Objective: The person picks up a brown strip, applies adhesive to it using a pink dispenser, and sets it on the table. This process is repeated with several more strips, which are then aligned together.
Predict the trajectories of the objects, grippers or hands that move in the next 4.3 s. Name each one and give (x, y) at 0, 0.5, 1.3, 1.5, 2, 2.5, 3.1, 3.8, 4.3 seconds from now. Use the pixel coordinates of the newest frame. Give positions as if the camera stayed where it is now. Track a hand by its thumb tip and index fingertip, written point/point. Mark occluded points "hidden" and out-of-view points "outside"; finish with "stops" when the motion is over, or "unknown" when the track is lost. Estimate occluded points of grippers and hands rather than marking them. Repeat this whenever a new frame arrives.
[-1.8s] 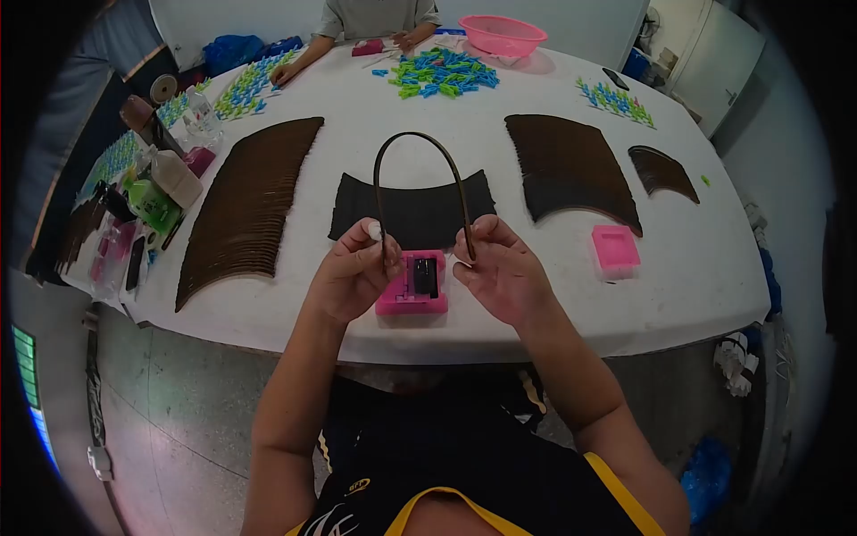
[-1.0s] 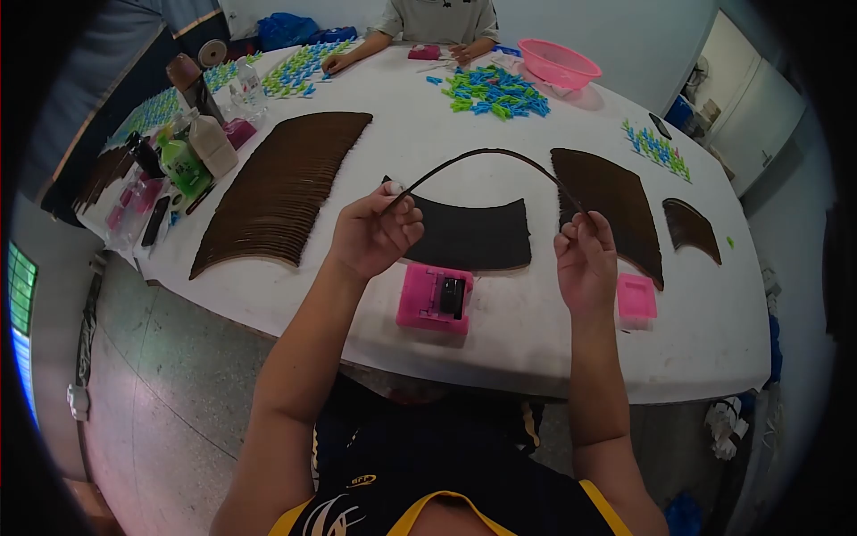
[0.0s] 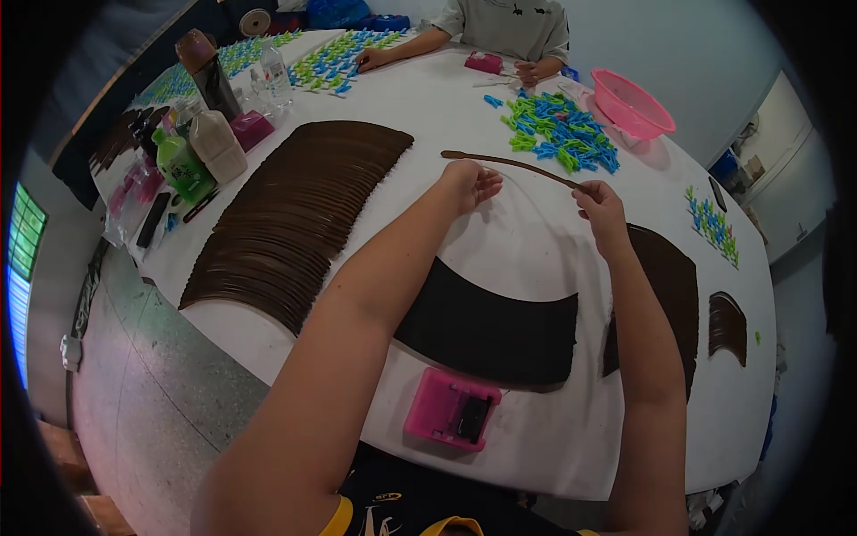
thin brown strip: hidden hidden hidden hidden hidden hidden (467, 390) (399, 353) (423, 325)
left hand: (480, 170)/(491, 172) (464, 200)/(464, 192) (467, 220)/(467, 202) (458, 260)/(459, 243) (386, 384)/(389, 376) (428, 419)/(431, 411) (437, 420)/(439, 413) (447, 408)/(461, 406) (450, 405)/(447, 412)
right hand: (574, 192)/(576, 188) (569, 202)/(573, 197) (572, 205)/(581, 196) (574, 235)/(578, 221) (540, 400)/(542, 398) (556, 383)/(558, 384) (550, 385)/(554, 387) (497, 430)/(510, 422) (483, 420)/(483, 410)

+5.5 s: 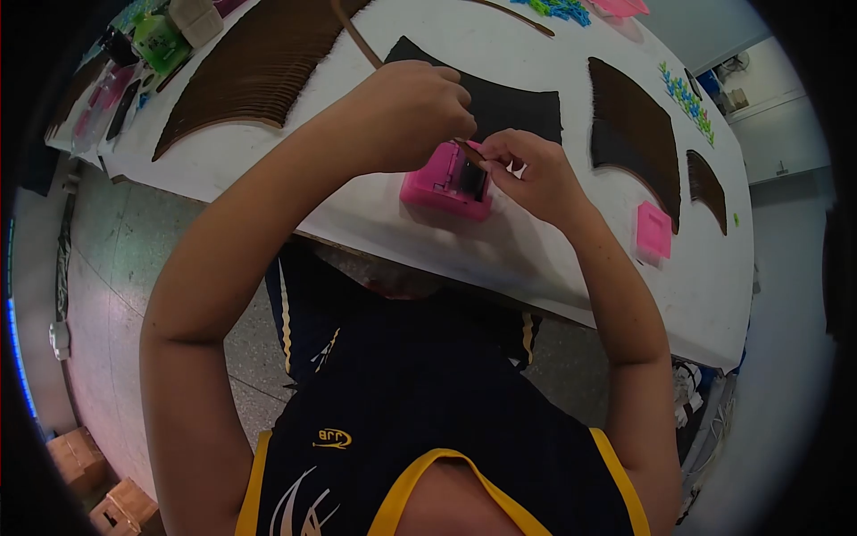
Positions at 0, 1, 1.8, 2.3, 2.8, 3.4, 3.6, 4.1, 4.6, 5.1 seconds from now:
thin brown strip: (382, 70) (419, 146) (531, 181) (619, 132) (571, 159) (568, 66) (550, 26) (506, 6) (490, 11) (493, 7)
left hand: (432, 129)/(448, 135) (445, 164)/(468, 158) (458, 164)/(480, 162) (509, 166)/(524, 152) (469, 132)/(484, 120) (418, 82)/(428, 68) (426, 36)/(435, 27) (447, 8)/(459, 4) (464, 24)/(462, 21) (479, 29)/(473, 17)
right hand: (491, 162)/(487, 153) (537, 187)/(525, 179) (629, 231)/(624, 221) (717, 135)/(712, 117) (671, 206)/(672, 202) (644, 160)/(651, 147) (624, 107)/(625, 101) (573, 36)/(575, 35) (540, 50)/(547, 48) (524, 55)/(541, 48)

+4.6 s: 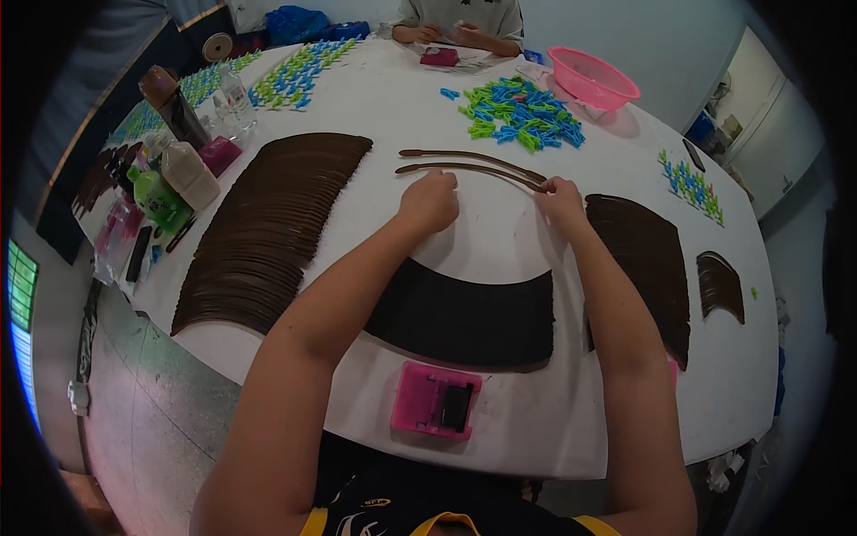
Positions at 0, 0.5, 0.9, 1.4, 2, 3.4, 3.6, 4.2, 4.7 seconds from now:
thin brown strip: hidden hidden hidden hidden hidden hidden (453, 379) (353, 338) (389, 309)
left hand: (448, 194)/(447, 189) (465, 198)/(457, 182) (471, 189)/(461, 174) (470, 187)/(457, 173) (449, 186)/(430, 170) (428, 304)/(423, 295) (417, 358)/(415, 349) (419, 399)/(425, 401) (416, 393)/(419, 399)
right hand: (533, 198)/(541, 192) (515, 219)/(534, 200) (514, 207)/(533, 188) (513, 206)/(532, 187) (513, 206)/(532, 185) (538, 371)/(540, 372) (538, 367)/(542, 370) (476, 417)/(477, 409) (456, 404)/(455, 392)

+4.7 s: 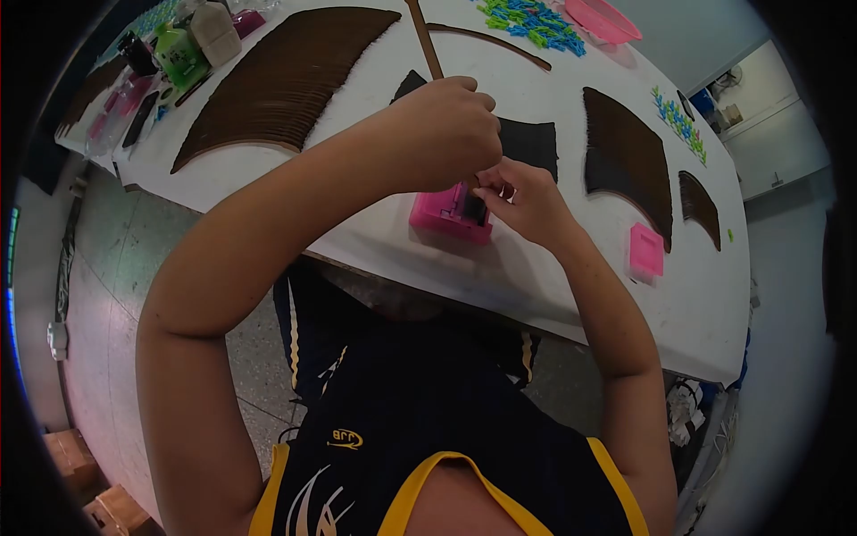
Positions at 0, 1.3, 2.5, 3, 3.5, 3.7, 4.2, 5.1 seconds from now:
thin brown strip: (439, 80) (409, 167) (592, 185) (582, 180) (553, 151) (555, 138) (560, 122) (555, 75)
left hand: (456, 155)/(458, 161) (445, 194)/(461, 187) (492, 194)/(509, 183) (492, 169)/(501, 165) (431, 143)/(442, 132) (434, 134)/(442, 121) (438, 113)/(443, 103) (441, 52)/(454, 48)
right hand: (482, 193)/(482, 179) (518, 211)/(507, 203) (696, 197)/(690, 185) (678, 197)/(677, 191) (664, 233)/(654, 217) (643, 214)/(652, 192) (648, 192)/(652, 182) (639, 146)/(640, 139)

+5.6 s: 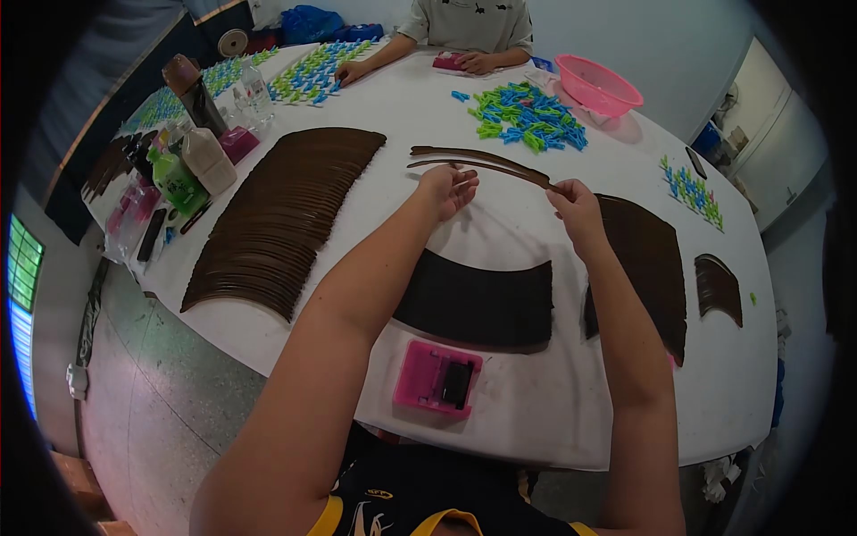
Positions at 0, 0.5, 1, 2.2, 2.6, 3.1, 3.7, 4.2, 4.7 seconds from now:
left hand: (457, 173)/(467, 170) (465, 197)/(462, 189) (481, 192)/(474, 179) (483, 184)/(474, 172) (473, 182)/(458, 170) (470, 180)/(446, 166) (464, 181)/(441, 167) (450, 268)/(448, 255) (467, 370)/(465, 360)
right hand: (547, 192)/(551, 192) (536, 197)/(547, 189) (522, 211)/(539, 198) (518, 204)/(536, 186) (519, 205)/(535, 188) (518, 206)/(536, 187) (529, 337)/(533, 315) (529, 355)/(531, 352) (511, 371)/(527, 368)

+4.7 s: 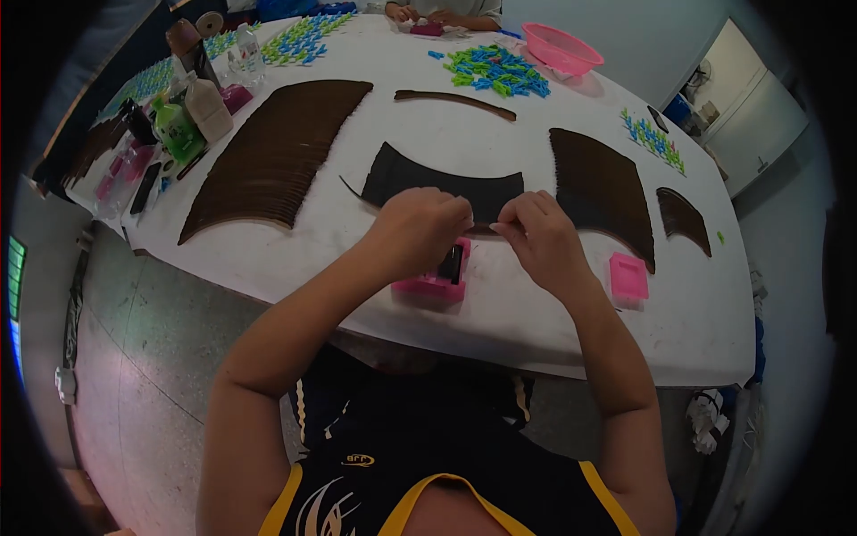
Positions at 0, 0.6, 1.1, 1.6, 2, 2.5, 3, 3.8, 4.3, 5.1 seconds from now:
thin brown strip: (415, 220) (383, 162) (401, 152) (365, 178) (372, 224) (382, 238) (478, 261) (540, 248) (554, 214) (487, 207)
left hand: (461, 231)/(459, 222) (417, 225)/(425, 228) (419, 224)/(418, 230) (407, 231)/(416, 235) (417, 258)/(432, 251) (422, 259)/(436, 250) (427, 257)/(444, 252) (455, 252)/(467, 247) (472, 252)/(480, 244) (381, 218)/(389, 207)
right hand: (499, 227)/(513, 222) (458, 252)/(457, 242) (450, 252)/(449, 241) (460, 255)/(453, 245) (482, 262)/(470, 255) (485, 265)/(475, 260) (587, 294)/(582, 287) (641, 253)/(635, 243) (652, 189)/(645, 176) (618, 263)/(606, 235)

